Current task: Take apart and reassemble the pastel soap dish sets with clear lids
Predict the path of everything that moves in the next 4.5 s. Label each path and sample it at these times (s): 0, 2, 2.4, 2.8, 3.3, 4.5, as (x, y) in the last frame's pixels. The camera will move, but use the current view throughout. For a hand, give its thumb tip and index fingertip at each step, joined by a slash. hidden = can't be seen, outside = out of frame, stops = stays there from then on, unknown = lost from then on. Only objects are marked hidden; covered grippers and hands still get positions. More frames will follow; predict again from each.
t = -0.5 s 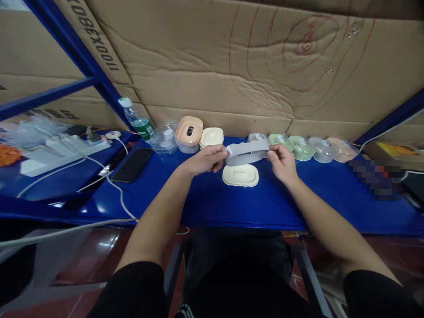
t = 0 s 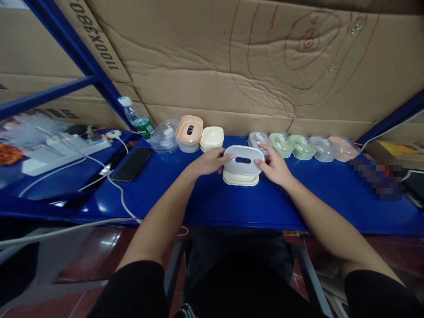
lavender-gray slotted soap dish tray: (243, 160) (240, 171) (242, 173) (241, 173) (236, 169) (235, 163)
cream soap dish base: (240, 178) (240, 178) (240, 178) (241, 179) (236, 175) (235, 168)
clear soap dish lid: (166, 135) (204, 114) (245, 154) (241, 168) (236, 166) (235, 159)
left hand: (234, 156)/(230, 160) (188, 117)/(189, 123) (233, 144)/(233, 147) (235, 159)/(228, 165) (229, 157)/(217, 167) (231, 156)/(220, 168)
right hand: (254, 160)/(257, 146) (250, 163)/(253, 154) (257, 154)/(260, 165) (249, 161)/(260, 177) (251, 159)/(253, 171) (246, 171)/(242, 155)

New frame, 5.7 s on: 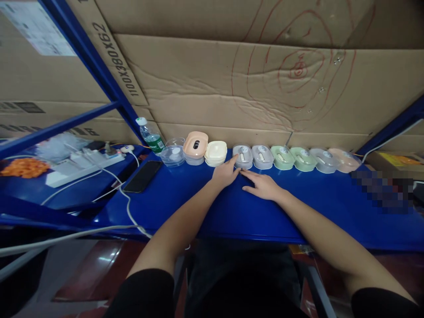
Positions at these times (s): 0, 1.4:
cream soap dish base: (216, 150) (253, 167)
left hand: (239, 169)/(235, 155) (236, 166)/(233, 166)
right hand: (244, 187)/(239, 171) (261, 165)/(261, 161)

